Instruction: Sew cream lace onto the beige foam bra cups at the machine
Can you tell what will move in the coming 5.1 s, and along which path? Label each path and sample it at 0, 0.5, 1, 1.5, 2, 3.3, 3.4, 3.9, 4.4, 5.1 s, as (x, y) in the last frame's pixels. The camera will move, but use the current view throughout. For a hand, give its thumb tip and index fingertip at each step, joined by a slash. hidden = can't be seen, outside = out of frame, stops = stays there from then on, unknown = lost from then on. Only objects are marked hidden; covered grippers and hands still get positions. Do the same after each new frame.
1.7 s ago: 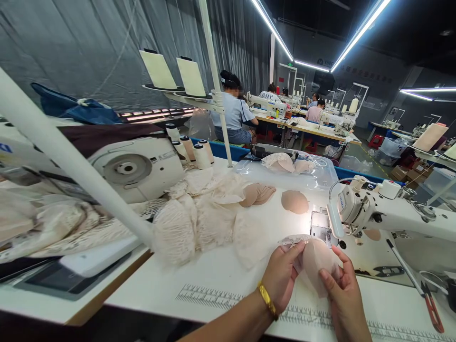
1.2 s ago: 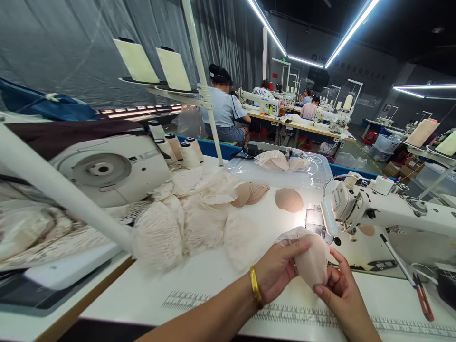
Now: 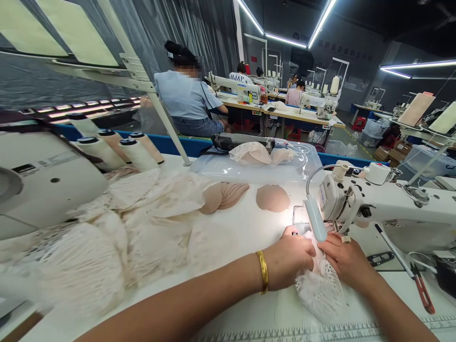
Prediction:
beige foam cup with cream lace attached: (319, 285) (315, 277) (313, 268) (312, 254) (311, 256) (307, 236) (307, 236) (308, 236) (311, 242) (310, 235)
left hand: (300, 270)/(305, 277) (293, 262)/(300, 269) (293, 257)/(298, 260) (289, 245)/(298, 247) (288, 249)/(302, 248) (293, 242)/(304, 248) (294, 241)/(305, 247) (295, 240)/(306, 246) (296, 241)/(307, 246) (298, 244)/(303, 245)

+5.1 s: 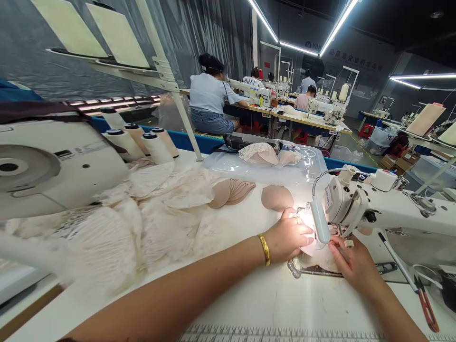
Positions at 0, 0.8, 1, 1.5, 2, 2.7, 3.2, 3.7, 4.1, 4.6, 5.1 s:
beige foam cup with cream lace attached: (312, 237) (306, 224) (308, 221) (305, 216) stops
cream lace piece: (219, 233) (219, 233) (219, 233) (206, 254) (265, 321) (259, 337) (268, 307) (272, 307) (251, 337) (272, 285) (275, 239)
beige foam bra cup: hidden hidden hidden hidden hidden hidden (237, 195) (256, 244) (282, 272) (286, 257) (300, 244)
left hand: (299, 246)/(305, 248) (309, 252)/(304, 251) (311, 244)/(308, 243) (250, 283)/(256, 256) (262, 268)/(258, 269) (283, 274)/(259, 279) (233, 201)/(231, 189) (257, 220)/(257, 224) (290, 294)/(305, 245) (276, 262)/(270, 263) (294, 259)/(291, 265)
right hand: (334, 247)/(329, 248) (326, 254)/(317, 252) (327, 251)/(318, 246) (323, 263)/(316, 260) (290, 278)/(287, 272) (296, 272)/(297, 283) (300, 247)/(300, 260) (308, 243)/(297, 255) (289, 282)/(283, 283) (316, 267)/(302, 267) (320, 256)/(306, 258)

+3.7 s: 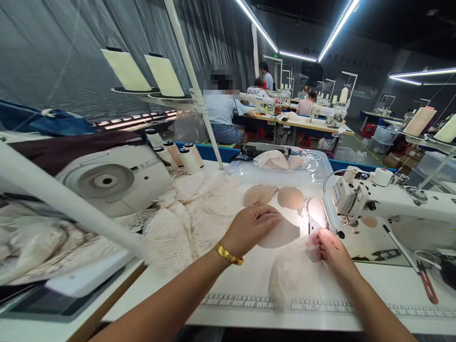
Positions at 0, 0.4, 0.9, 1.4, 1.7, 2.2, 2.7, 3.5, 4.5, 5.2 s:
cream lace piece: (298, 273) (288, 285) (300, 251) (292, 229) (292, 229) (292, 230) (293, 227) (313, 233) (295, 252) (300, 252)
beige foam bra cup: (279, 232) (301, 253) (304, 239) (313, 234) (317, 237) (317, 237) (319, 238) (320, 233) (311, 259) (314, 263)
left hand: (278, 213)/(277, 217) (309, 268)/(318, 232) (296, 244)/(292, 245) (309, 247)/(307, 251) (313, 248)/(309, 252) (316, 251)/(313, 251) (317, 248)/(315, 248) unknown
right hand: (320, 230)/(311, 242) (307, 259)/(303, 261) (328, 245)/(317, 245) (330, 243)/(319, 246) (335, 246)/(325, 251) (336, 247)/(326, 253) (334, 245)/(323, 243) (335, 240)/(327, 240) (317, 272)/(324, 245) (319, 277)/(327, 248)

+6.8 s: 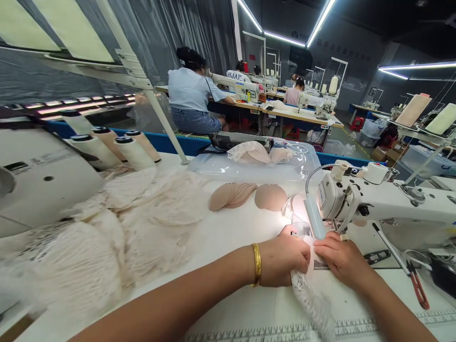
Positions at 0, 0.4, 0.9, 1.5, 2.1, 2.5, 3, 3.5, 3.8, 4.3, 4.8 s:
cream lace piece: (311, 295) (311, 283) (310, 277) (313, 264) (317, 244) (316, 243) (312, 250) (310, 250) (311, 250) (311, 249) (310, 246)
left hand: (295, 276)/(292, 283) (299, 268)/(295, 273) (299, 267)/(295, 268) (299, 254)/(296, 259) (305, 236)/(302, 246) (297, 246)/(298, 249) (292, 269)/(302, 262) (292, 249)/(300, 252) (295, 248)/(300, 251) (296, 243)/(301, 248) (296, 242)/(299, 247)
right hand: (327, 250)/(313, 255) (328, 247)/(315, 246) (330, 247)/(316, 247) (327, 256)/(312, 260) (333, 240)/(324, 236) (336, 240)/(327, 236) (329, 247)/(321, 253) (329, 248)/(316, 245) (329, 246)/(314, 238) (330, 244)/(315, 233) (332, 238)/(325, 237)

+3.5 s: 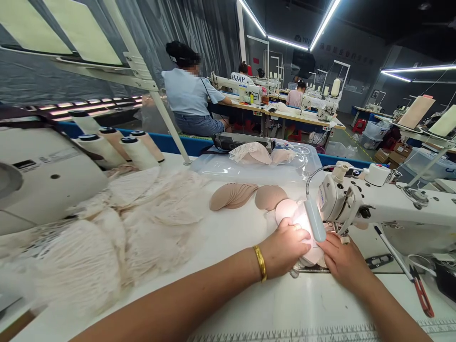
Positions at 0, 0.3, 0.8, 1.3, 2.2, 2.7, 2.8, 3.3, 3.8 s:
cream lace piece: (311, 253) (311, 252) (311, 251) (311, 248) (312, 244) (305, 232) (305, 231) (295, 225) (294, 225)
beige foam bra cup: (310, 243) (311, 243) (311, 241) (312, 241) (306, 231) (304, 224) (304, 222) (298, 220) (298, 219)
left hand: (293, 251)/(300, 254) (295, 250)/(301, 253) (297, 245)/(301, 250) (296, 244)/(299, 249) (301, 261)/(303, 265) (302, 242)/(304, 247) (303, 236)/(308, 239) (288, 248)/(291, 254) (307, 247)/(305, 247)
right hand: (330, 250)/(317, 247) (330, 249)/(315, 240) (331, 246)/(316, 235) (333, 240)/(326, 239) (329, 256)/(318, 260) (328, 251)/(317, 251) stops

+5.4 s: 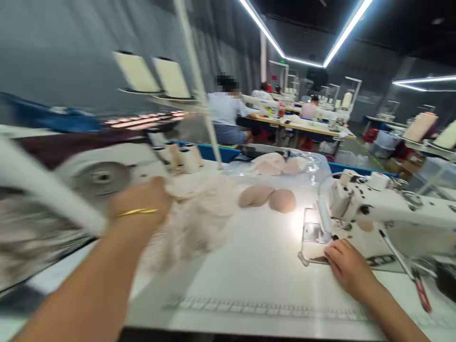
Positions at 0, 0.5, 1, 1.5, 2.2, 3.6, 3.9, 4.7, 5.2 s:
cream lace piece: hidden hidden (272, 282) (277, 261) (276, 274) (277, 288) (286, 289) (247, 252) (247, 252)
beige foam bra cup: hidden hidden hidden hidden hidden (278, 263) (278, 273) (291, 232) (315, 249)
black thread snips: hidden (385, 266) (308, 262) (392, 276) stops
right hand: (335, 259)/(327, 260) (386, 268)/(378, 267) (313, 265)/(314, 275) (348, 272)/(345, 259) (301, 252)/(304, 263) (305, 241)/(302, 252) (291, 243)/(296, 255) (316, 251)/(306, 255) (331, 251)/(318, 250)

